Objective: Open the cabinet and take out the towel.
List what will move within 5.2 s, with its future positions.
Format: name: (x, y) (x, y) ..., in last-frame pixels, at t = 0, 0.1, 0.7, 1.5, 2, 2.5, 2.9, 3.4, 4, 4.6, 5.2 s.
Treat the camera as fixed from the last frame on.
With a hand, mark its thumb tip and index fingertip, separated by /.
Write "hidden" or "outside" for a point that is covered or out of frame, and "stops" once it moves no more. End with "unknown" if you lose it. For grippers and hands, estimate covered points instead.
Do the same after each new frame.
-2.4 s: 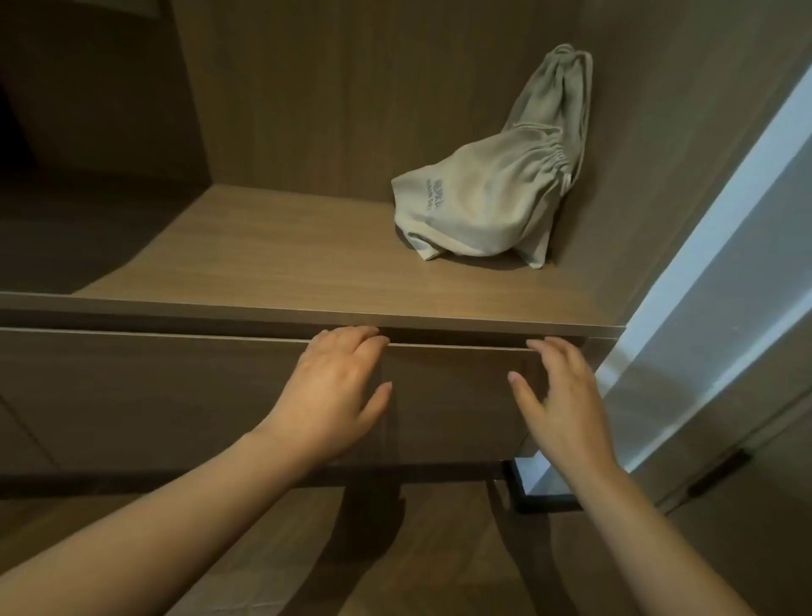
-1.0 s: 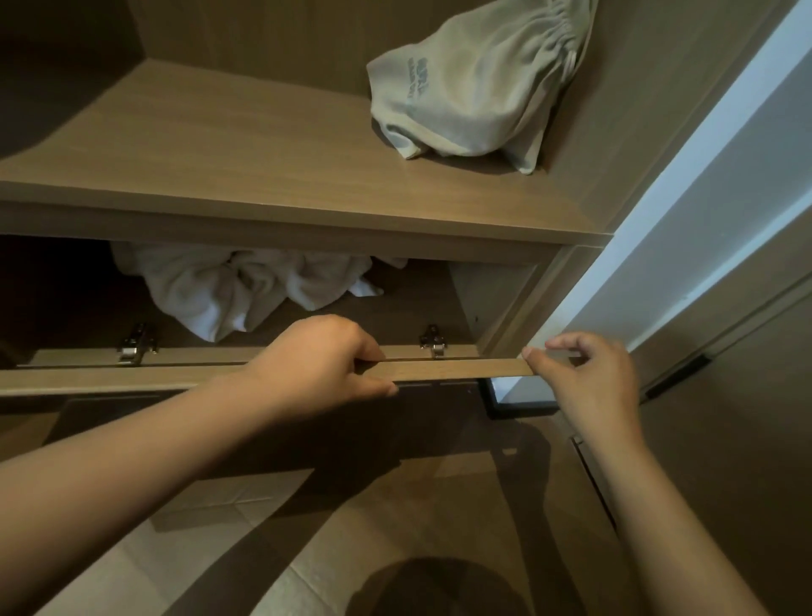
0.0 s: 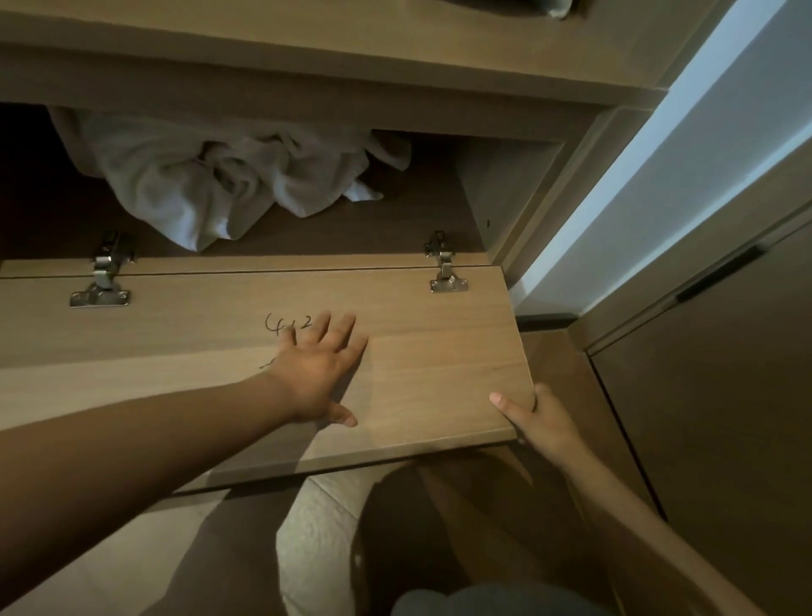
white towel: (228, 171) (228, 171) (228, 171) (228, 171) (228, 171) (226, 170) (213, 189) (203, 196) (214, 198) (229, 206) (274, 219)
left hand: (357, 416)/(364, 327) (354, 417)/(364, 329) (353, 415)/(362, 330) (195, 273)/(181, 248) (191, 203)/(172, 235) (189, 224)/(143, 213) (229, 282)/(189, 270) (130, 186)/(158, 242) (166, 179)/(181, 224) (153, 214)/(116, 211) (239, 231)/(181, 195)
right hand: (491, 396)/(512, 392) (485, 397)/(507, 390) (484, 390)/(506, 363) (271, 286)/(276, 270) (275, 299)/(281, 278) (280, 302)/(285, 285) (304, 278)/(312, 266) (277, 275)/(285, 258) (280, 275)/(294, 249) (322, 228)/(345, 210) (304, 188)/(344, 183)

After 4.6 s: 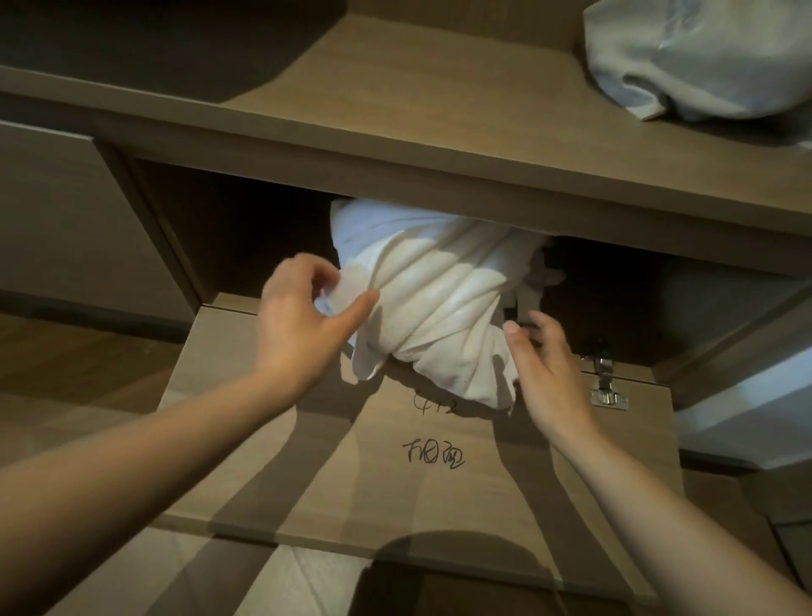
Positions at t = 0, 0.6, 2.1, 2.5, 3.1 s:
white towel: (438, 292) (458, 303) (499, 345) (489, 348) (491, 344)
left hand: (374, 289)/(341, 279) (438, 315)/(385, 269) (482, 333)/(444, 360) (471, 342)/(394, 332) (491, 323)/(408, 303)
right hand: (509, 323)/(525, 305) (501, 282)/(526, 278) (584, 348)/(588, 305) (526, 334)/(564, 314) (539, 321)/(569, 315)

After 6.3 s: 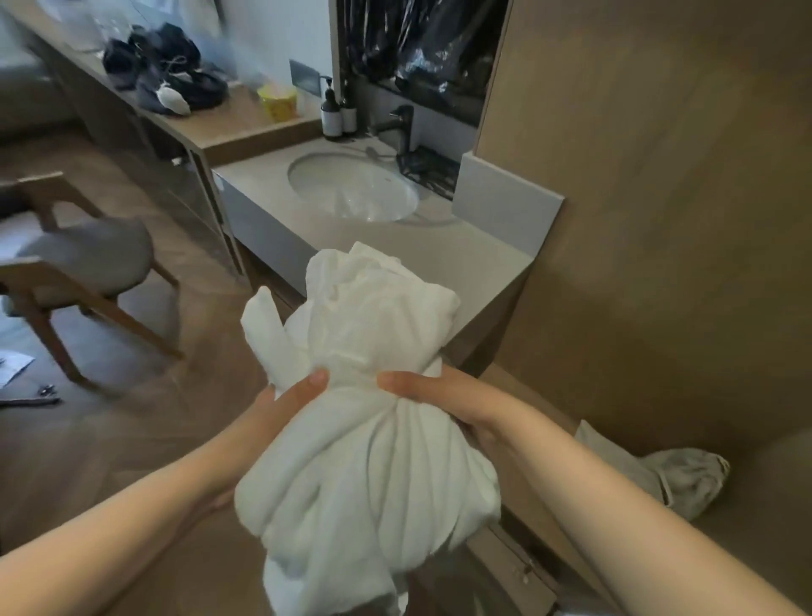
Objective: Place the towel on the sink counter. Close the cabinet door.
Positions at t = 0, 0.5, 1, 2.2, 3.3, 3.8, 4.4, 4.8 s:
white towel: (365, 419) (369, 212) (408, 101) (442, 195) (445, 175) (462, 204) hidden hidden
right hand: (377, 383)/(386, 361) (383, 176)/(394, 175) (418, 65)/(440, 76) (464, 185)/(505, 220) (514, 271)/(536, 276) (587, 456)/(603, 462) outside outside

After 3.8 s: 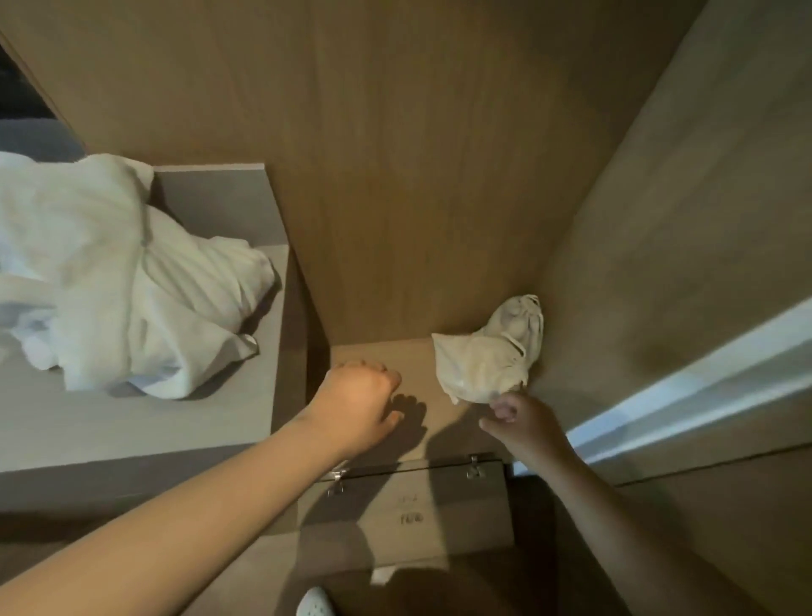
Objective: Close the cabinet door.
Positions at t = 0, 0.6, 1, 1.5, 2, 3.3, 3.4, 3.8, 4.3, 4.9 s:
wooden drop-down cabinet door: (406, 514) (406, 514) (406, 514) (406, 514) (408, 515) (413, 521) (415, 520) (416, 524) (427, 507) (426, 488)
left hand: (406, 407)/(396, 382) (503, 526)/(493, 503) (477, 546)/(472, 531) (468, 536)/(469, 518) (466, 546)/(469, 525) (471, 564)/(478, 531) (472, 559)/(478, 536) (478, 536)/(479, 522) (476, 504)/(474, 456) (472, 475)/(467, 445)
right hand: (477, 420)/(489, 408) (577, 547)/(583, 534) (532, 568)/(539, 560) (507, 545)/(511, 543) (503, 533)/(512, 529) (521, 533)/(521, 538) (525, 530)/(524, 530) (522, 524)/(538, 509) (522, 491)/(541, 484) (517, 461)/(518, 469)

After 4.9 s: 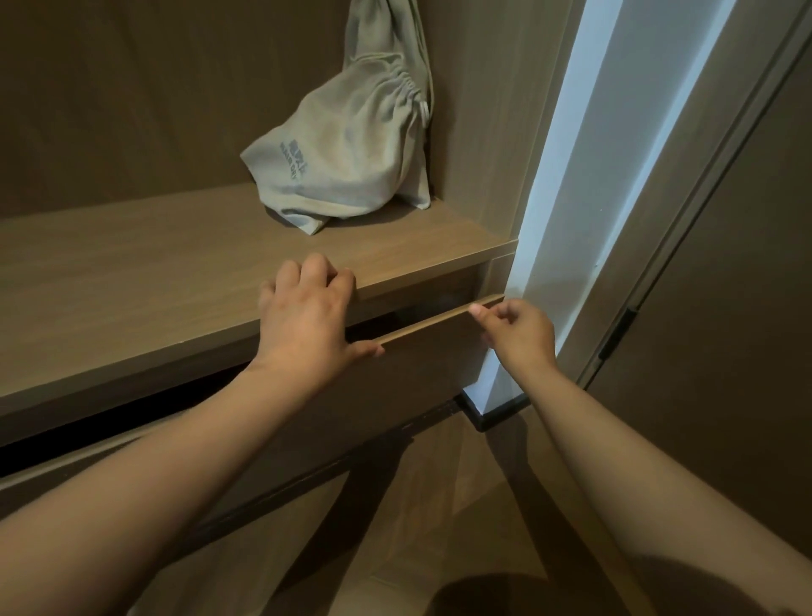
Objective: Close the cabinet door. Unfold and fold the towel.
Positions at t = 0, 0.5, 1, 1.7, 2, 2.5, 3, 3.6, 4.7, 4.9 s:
wooden drop-down cabinet door: (285, 425) (278, 402) (278, 402) (278, 402) (278, 402) (278, 402) (278, 402) (278, 402) hidden hidden
left hand: (387, 342)/(354, 277) (363, 320)/(345, 277) (358, 320)/(348, 276) (345, 337)/(354, 279) (310, 217)/(293, 203) unknown
right hand: (474, 302)/(484, 322) (447, 316)/(466, 294) (432, 339)/(460, 293) (480, 368)/(483, 353) (530, 271)/(529, 257) unknown

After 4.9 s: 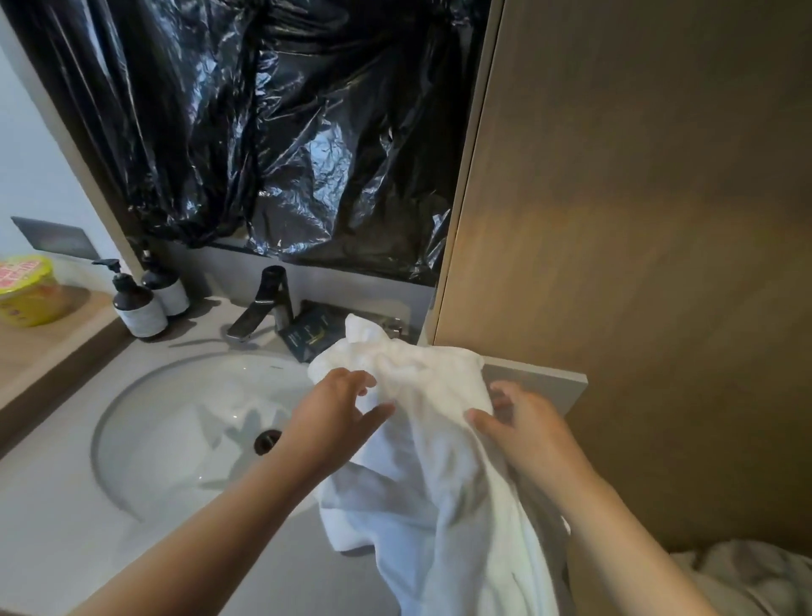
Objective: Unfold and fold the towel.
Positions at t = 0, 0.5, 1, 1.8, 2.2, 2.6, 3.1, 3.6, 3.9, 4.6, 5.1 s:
white towel: (438, 464) (443, 475) (447, 457) (454, 436) (455, 450) (447, 471) (455, 442) (450, 472) (447, 488) (446, 475) (458, 420)
left hand: (394, 400)/(379, 380) (417, 417)/(394, 385) (422, 381)/(399, 331) (465, 388)/(443, 377) (455, 412)/(411, 430) (449, 406)/(429, 420) (477, 249)/(454, 268) (434, 394)/(422, 400) (428, 433)/(414, 416) (466, 359)/(464, 351) (497, 206)/(492, 198)
right hand: (469, 411)/(483, 399) (486, 388)/(499, 413) (517, 338)/(515, 359) (563, 239)/(552, 257) (572, 301)/(559, 300) (498, 464)/(525, 505) (564, 290)/(568, 343) (568, 308)/(564, 302) (514, 461)/(549, 454) (563, 367)/(554, 355) (643, 238)/(659, 202)

